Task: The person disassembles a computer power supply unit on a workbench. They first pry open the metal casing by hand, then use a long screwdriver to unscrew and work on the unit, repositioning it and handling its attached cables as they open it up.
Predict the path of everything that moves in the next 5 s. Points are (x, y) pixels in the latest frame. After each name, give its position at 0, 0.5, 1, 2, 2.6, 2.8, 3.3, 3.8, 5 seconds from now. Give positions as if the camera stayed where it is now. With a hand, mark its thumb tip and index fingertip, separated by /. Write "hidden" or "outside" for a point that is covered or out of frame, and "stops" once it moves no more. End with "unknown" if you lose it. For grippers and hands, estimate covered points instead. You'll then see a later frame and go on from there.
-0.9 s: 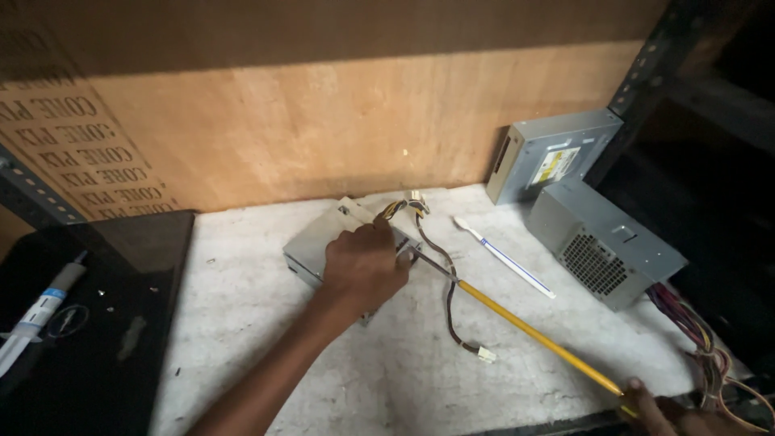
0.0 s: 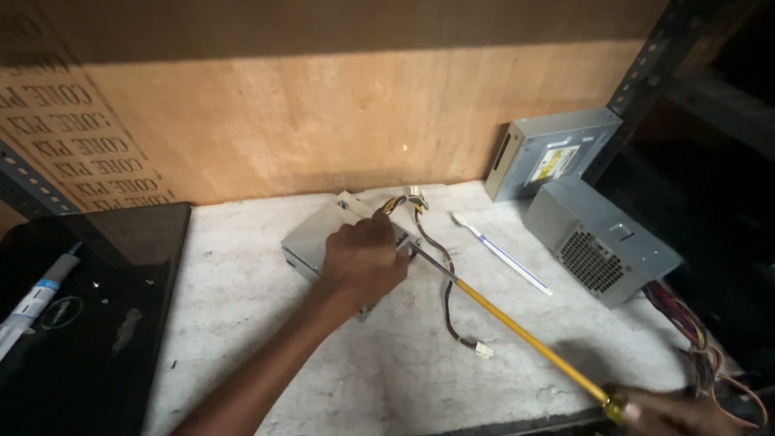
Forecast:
grey power supply unit with short yellow-black cables: (339, 247) (339, 245) (342, 246) (342, 246) (341, 246) (347, 243) (357, 256) (371, 261) (358, 256)
long yellow screwdriver: (530, 339) (536, 326) (539, 334) (535, 334) (533, 337) (541, 346) (620, 268) (614, 283) (597, 282)
left hand: (406, 251)/(379, 235) (407, 249)/(379, 232) (410, 251)/(382, 234) (410, 250)/(383, 233) (414, 247)/(383, 219) (389, 276)/(372, 240) (393, 321)/(384, 266) (397, 350)/(402, 291) (383, 288)/(360, 263)
right hand: (613, 395)/(612, 379) (632, 387)/(620, 351) (624, 388)/(620, 374) (609, 396)/(607, 368) (618, 404)/(609, 384) (617, 412)/(615, 395) (677, 379)/(674, 366) (671, 386)/(667, 370) (661, 383)/(657, 363)

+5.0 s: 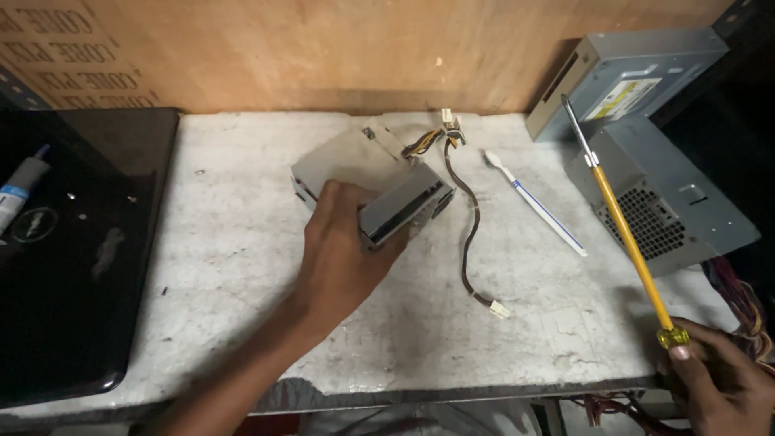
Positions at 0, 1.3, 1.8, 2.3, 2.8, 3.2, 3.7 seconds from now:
long yellow screwdriver: (630, 240) (629, 238) (594, 258) (493, 351) (497, 342) (491, 340) (534, 346)
tiny metal screw: hidden hidden hidden (331, 266) (343, 279) (338, 272) (395, 249)
left hand: (397, 228)/(374, 197) (195, 178)/(207, 162) (272, 215)/(279, 205) (328, 271)/(331, 263) (336, 281)/(340, 274) (342, 285)/(345, 269) (384, 259)/(354, 213)
right hand: (674, 349)/(674, 329) (670, 339)/(669, 319) (635, 352)/(644, 324) (599, 407)/(587, 381) (596, 405)/(583, 376) (595, 411)/(579, 380) (594, 420)/(578, 386)

